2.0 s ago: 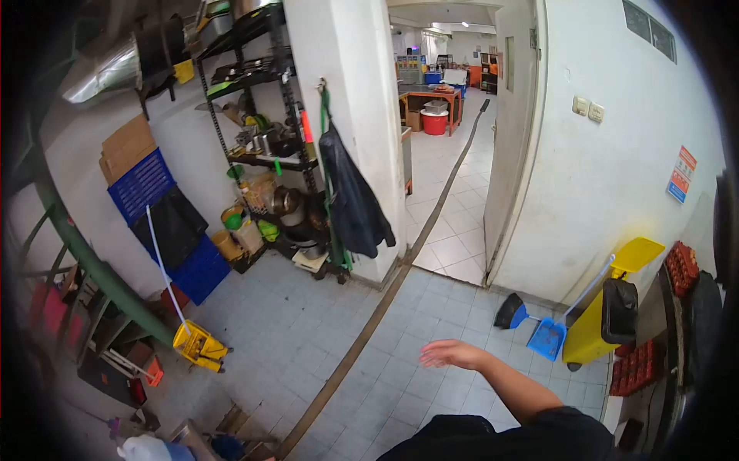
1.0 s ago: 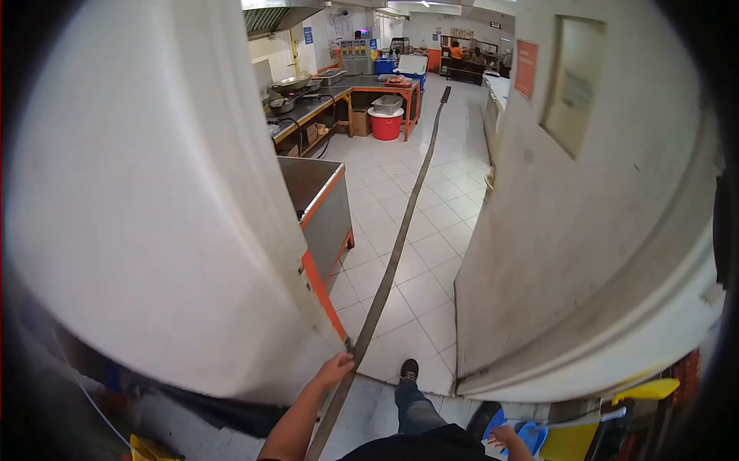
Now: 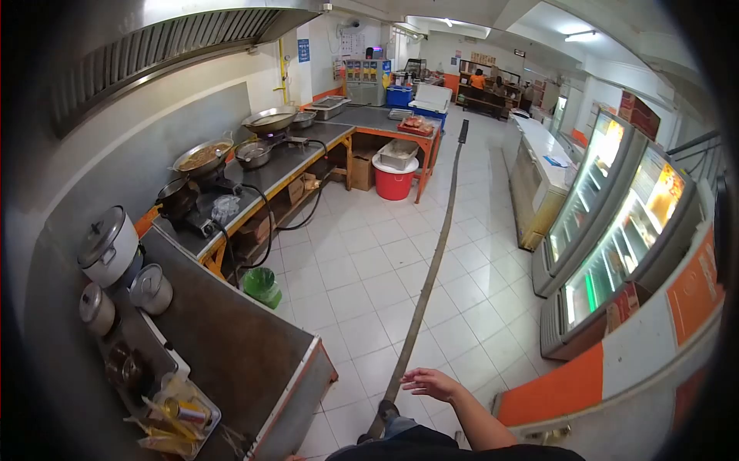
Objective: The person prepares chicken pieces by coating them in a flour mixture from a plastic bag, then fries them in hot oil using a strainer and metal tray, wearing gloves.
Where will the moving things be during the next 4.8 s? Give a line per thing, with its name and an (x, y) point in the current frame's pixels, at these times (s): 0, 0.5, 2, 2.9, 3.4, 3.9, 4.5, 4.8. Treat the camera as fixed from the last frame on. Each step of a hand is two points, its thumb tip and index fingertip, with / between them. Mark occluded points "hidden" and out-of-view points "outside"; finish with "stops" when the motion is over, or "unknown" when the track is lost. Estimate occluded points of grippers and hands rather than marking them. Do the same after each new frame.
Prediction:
small mesh skimmer: hidden hidden hidden hidden hidden (257, 136) (253, 130) (230, 111)
left hand: (304, 456)/(303, 456) outside outside (303, 320)/(303, 327) (274, 212)/(276, 213) (242, 196)/(246, 197) (241, 190)/(241, 190) (241, 188)/(242, 188)
right hand: (417, 373)/(408, 375) (213, 339)/(202, 333) (127, 440)/(108, 434) (357, 263)/(352, 262) (341, 209)/(340, 209) (312, 153)/(309, 154) (278, 138)/(275, 141) (257, 121)/(253, 120)

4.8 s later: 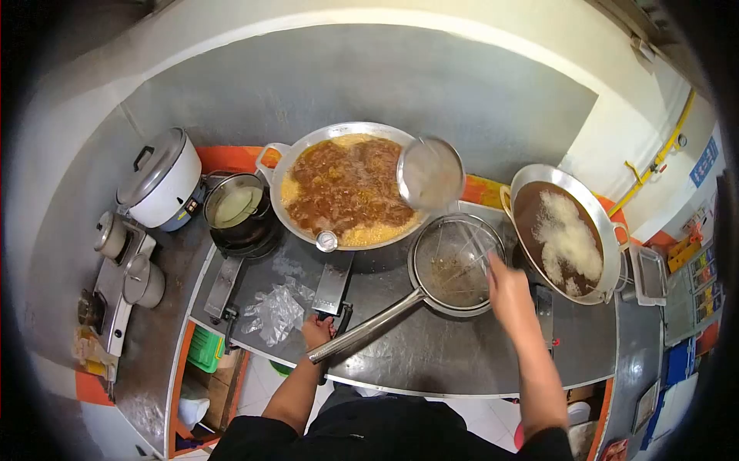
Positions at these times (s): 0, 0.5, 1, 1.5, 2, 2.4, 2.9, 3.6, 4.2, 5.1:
small mesh skimmer: (432, 176) (380, 207) (341, 210) (333, 204) (342, 180) (352, 191) (380, 208) (467, 277) (636, 252) (587, 269)
left hand: (330, 318)/(328, 322) (303, 355)/(295, 349) (276, 426)/(269, 425) (273, 413)/(271, 411) (284, 427)/(280, 424) (285, 414)/(281, 411) (290, 413)/(285, 410) (294, 410)/(287, 404) (317, 361)/(335, 369) (427, 384)/(426, 375)
right hand: (492, 277)/(491, 257) (440, 210)/(433, 207) (397, 219)/(392, 218) (365, 220)/(364, 213) (398, 208)/(399, 208) (446, 219)/(433, 206) (493, 250)/(472, 226) (509, 360)/(510, 330) (631, 285)/(631, 281) (582, 283)/(579, 278)

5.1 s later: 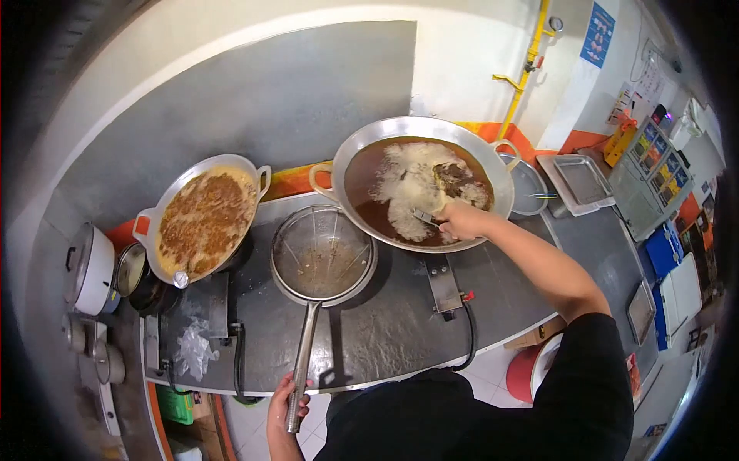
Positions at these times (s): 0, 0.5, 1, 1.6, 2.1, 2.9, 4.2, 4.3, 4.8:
small mesh skimmer: (420, 214) (363, 186) (302, 229) (473, 132) (472, 195) (405, 204) (440, 118) (465, 125) (459, 196)
left hand: (289, 382)/(293, 373) (309, 387)/(308, 377) (329, 383)/(327, 384) (374, 378)/(388, 375) (447, 318)/(454, 316) (436, 320)/(451, 315) (389, 443)/(395, 447) (389, 439)/(394, 443) (392, 438)/(392, 440)
right hand: (444, 229)/(440, 224) (453, 229)/(439, 213) (441, 234)/(399, 219) (524, 164)/(523, 160) (515, 197)/(511, 199) (490, 200)/(470, 193) (505, 159)/(496, 147) (519, 162)/(513, 153) (486, 200)/(485, 197)

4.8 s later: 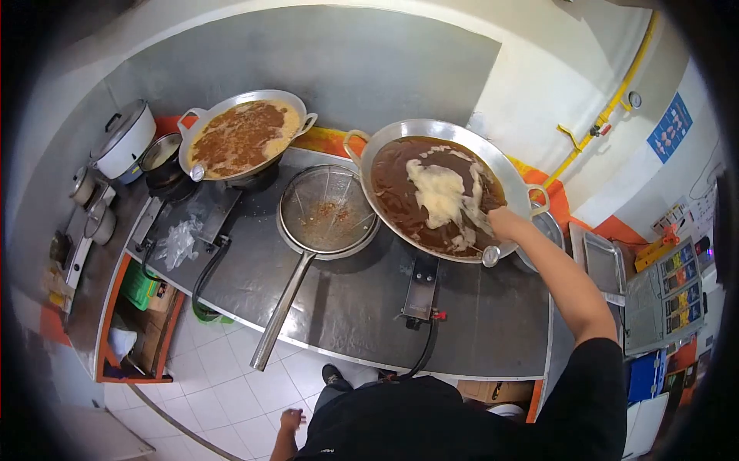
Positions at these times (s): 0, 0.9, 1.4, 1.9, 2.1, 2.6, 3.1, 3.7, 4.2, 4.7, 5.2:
small mesh skimmer: (472, 213) (346, 140) (328, 165) (472, 129) (505, 159) (470, 204) (398, 177) hidden hidden hidden hidden
black plastic lens cover: hidden hidden hidden hidden hidden (285, 398) (324, 340) (229, 395) hidden hidden hidden
left hand: (304, 411)/(303, 414) (320, 444)/(319, 441) outside/(322, 459) outside outside (304, 404)/(286, 377) (285, 354)/(305, 306) (251, 441)/(179, 335) (258, 460)/(178, 371) (287, 430)/(212, 343) (295, 380)/(244, 300)
right hand: (495, 229)/(497, 227) (462, 193)/(438, 171) (442, 199)/(414, 176) (527, 185)/(521, 171) (542, 208)/(542, 200) (492, 226)/(484, 221) (477, 221)/(464, 206) (443, 194)/(408, 174) (459, 209)/(441, 188) (476, 217)/(459, 196) (528, 233)/(518, 211)

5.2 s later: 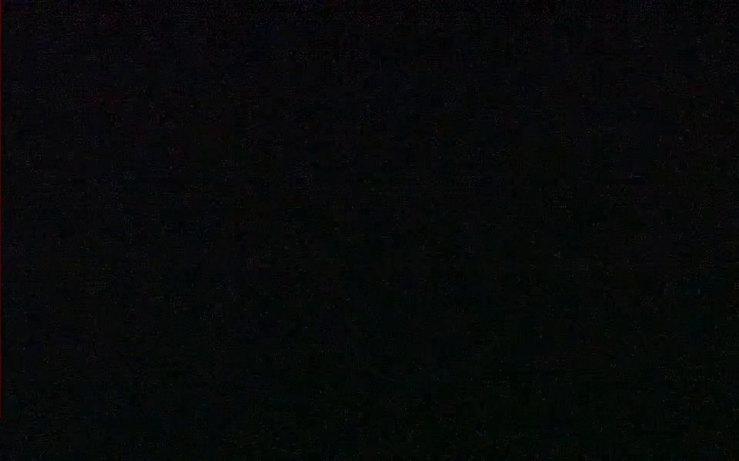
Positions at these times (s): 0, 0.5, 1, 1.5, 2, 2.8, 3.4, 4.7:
small mesh skimmer: hidden hidden hidden hidden hidden hidden (466, 174) (410, 76)
left hand: (263, 365)/(203, 259) (306, 363)/(230, 252) (291, 408)/(202, 288) (279, 412)/(175, 294) outside/(111, 354) (216, 454)/(97, 351) (303, 437)/(301, 436) (312, 442)/(316, 442)
right hand: (534, 198)/(524, 175) (513, 191)/(500, 171) (507, 183)/(495, 163) (505, 171)/(493, 152) (513, 167)/(501, 149) (539, 174)/(529, 157) (485, 187)/(472, 174) (504, 142)/(490, 124)

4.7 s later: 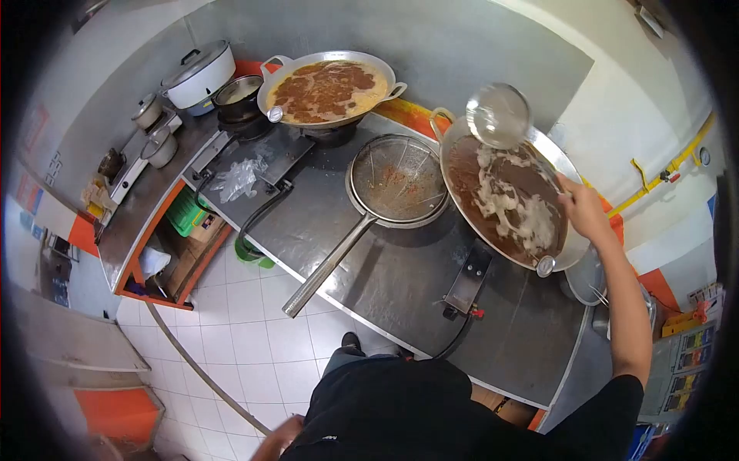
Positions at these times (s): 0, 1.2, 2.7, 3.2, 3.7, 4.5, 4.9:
small mesh skimmer: (499, 116) (490, 190) (315, 100) (300, 101) (302, 95) (313, 85) (314, 78)
left hand: (311, 426)/(314, 428) (256, 182)/(261, 190) (271, 188)/(276, 196) stops
right hand: (567, 194)/(559, 175) (521, 229)/(517, 215) (330, 103)/(337, 102) (314, 107)/(318, 109) (313, 108)/(318, 103) (335, 105)/(334, 99) (355, 110)/(353, 100)

